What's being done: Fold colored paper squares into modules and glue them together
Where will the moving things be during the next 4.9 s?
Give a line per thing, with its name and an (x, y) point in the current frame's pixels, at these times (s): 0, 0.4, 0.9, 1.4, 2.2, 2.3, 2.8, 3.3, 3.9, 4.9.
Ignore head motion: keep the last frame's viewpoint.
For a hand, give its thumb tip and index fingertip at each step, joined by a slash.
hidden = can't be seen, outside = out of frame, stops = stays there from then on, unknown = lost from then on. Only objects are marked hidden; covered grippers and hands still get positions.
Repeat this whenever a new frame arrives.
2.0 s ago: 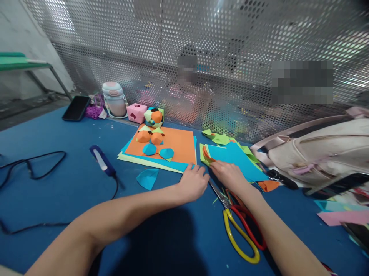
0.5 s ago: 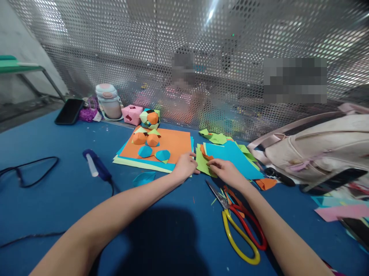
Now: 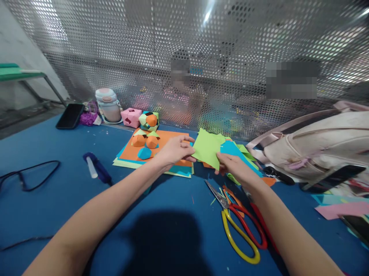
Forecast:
lime green paper square: (208, 148) (210, 148) (207, 148) (186, 204) (171, 235) (171, 235) (171, 237) (169, 238) (170, 235) (174, 233)
left hand: (195, 151)/(194, 143) (193, 150)/(193, 146) (192, 150)/(193, 152) (171, 194)/(169, 198) (156, 215)/(164, 213) (156, 214)/(163, 212) (157, 219)/(164, 211) (160, 211)/(163, 210) (161, 210)/(162, 210) (160, 216)/(162, 211)
right hand: (215, 154)/(217, 166) (216, 154)/(220, 162) (217, 157)/(215, 161) (188, 191)/(190, 196) (188, 238)/(170, 225) (188, 240)/(170, 227) (186, 244)/(172, 232) (183, 246)/(169, 228) (188, 246)/(171, 237) (181, 247)/(175, 242)

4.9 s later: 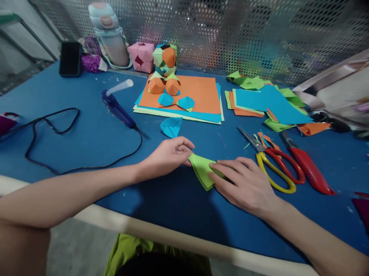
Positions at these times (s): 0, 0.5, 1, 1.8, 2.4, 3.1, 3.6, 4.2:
lime green paper square: (205, 170) (207, 170) (206, 171) (209, 170) (209, 171) (220, 199) (223, 173) (220, 171)
left hand: (192, 155)/(194, 151) (193, 155)/(195, 151) (192, 156)/(194, 152) (195, 154)/(194, 148) (197, 158)/(197, 151) (207, 170)/(210, 155) (215, 173)/(210, 179) (200, 180)/(204, 167)
right hand: (216, 179)/(209, 176) (221, 184)/(212, 182) (227, 188)/(212, 184) (224, 186)/(213, 183) (224, 186)/(215, 185) (221, 178)/(214, 185) (227, 161)/(220, 158) (226, 160)/(222, 160)

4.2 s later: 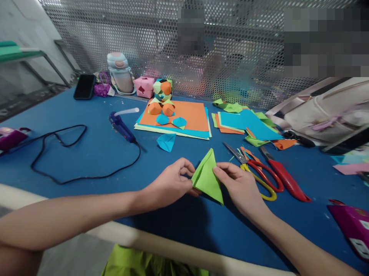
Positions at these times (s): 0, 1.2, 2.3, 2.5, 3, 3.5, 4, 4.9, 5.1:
lime green paper square: (208, 179) (210, 177) (213, 181) (215, 179) (216, 179) (215, 180) (216, 191) (216, 187) (215, 178)
left hand: (191, 187)/(194, 175) (199, 190)/(194, 179) (201, 185)/(201, 186) (198, 193)/(201, 184) (201, 190)/(199, 190) (202, 187)/(198, 190) (202, 195)/(198, 196) (203, 193)/(197, 197) (202, 186)/(197, 191)
right hand: (212, 169)/(210, 169) (219, 172)/(217, 174) (206, 180)/(205, 173) (208, 179)/(208, 171) (210, 178)/(211, 174) (208, 180)/(208, 175) (212, 173)/(216, 176) (242, 150)/(231, 154) (212, 171)/(209, 175)

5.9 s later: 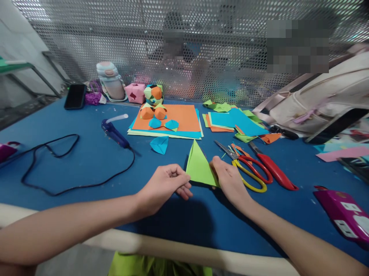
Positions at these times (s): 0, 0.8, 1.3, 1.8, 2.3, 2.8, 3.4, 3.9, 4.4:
lime green paper square: (199, 167) (204, 174) (210, 184) (209, 189) (209, 183) (204, 174) (204, 171) (209, 182) (205, 176)
left hand: (193, 176)/(187, 183) (196, 181)/(187, 186) (199, 190)/(190, 193) (200, 196)/(192, 200) (201, 190)/(192, 195) (198, 184)/(191, 190) (199, 180)/(193, 188) (195, 189)/(191, 191) (195, 182)/(188, 186)
right hand: (209, 159)/(215, 176) (202, 171)/(200, 166) (213, 159)/(206, 163) (213, 157)/(211, 159) (207, 165)/(221, 183) (206, 164)/(214, 179) (204, 166)/(212, 179) (205, 165)/(207, 172) (208, 162)/(215, 178)

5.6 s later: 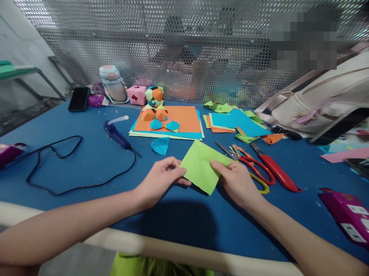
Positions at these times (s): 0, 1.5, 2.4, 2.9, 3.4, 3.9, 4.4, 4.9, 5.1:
lime green paper square: (204, 165) (194, 176) (192, 180) (196, 174) (200, 166) (199, 166) (199, 172) stops
left hand: (190, 169)/(179, 173) (177, 161)/(178, 158) (181, 159)/(180, 159) (186, 159)/(185, 159) (195, 179)/(192, 185) (197, 182)/(192, 186) (194, 183)/(188, 186) (191, 189)/(190, 186) (192, 188)/(190, 187)
right hand: (210, 161)/(204, 160) (214, 177)/(198, 173) (203, 181)/(195, 171) (202, 172)/(197, 173) (207, 166)/(203, 165) (206, 167)/(203, 166) (200, 177)/(198, 174) (202, 173)/(201, 175) (202, 173)/(201, 175)

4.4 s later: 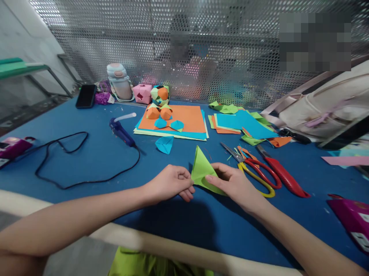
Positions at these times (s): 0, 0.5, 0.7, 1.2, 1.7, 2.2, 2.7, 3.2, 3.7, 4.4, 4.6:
lime green paper square: (204, 172) (206, 170) (206, 170) (206, 173) (213, 191) (215, 198) (215, 194) (209, 180) (214, 193) (207, 173) (204, 170)
left hand: (198, 183)/(192, 185) (194, 188)/(194, 185) (195, 187)/(194, 186) (199, 184)/(193, 188) (198, 195)/(195, 198) (200, 201)/(197, 204) (199, 199)/(194, 202) (203, 194)/(195, 196) (203, 199)/(197, 202) (197, 185)/(190, 187) (194, 180)/(187, 182)
right hand: (204, 177)/(202, 174) (206, 173)/(205, 175) (207, 173)/(205, 175) (203, 182)/(200, 177) (202, 181)/(204, 179) (209, 169)/(212, 172) (222, 156)/(219, 170) (211, 167)/(221, 185) (214, 163)/(222, 181) (210, 192)/(217, 191) (214, 188)/(219, 186)

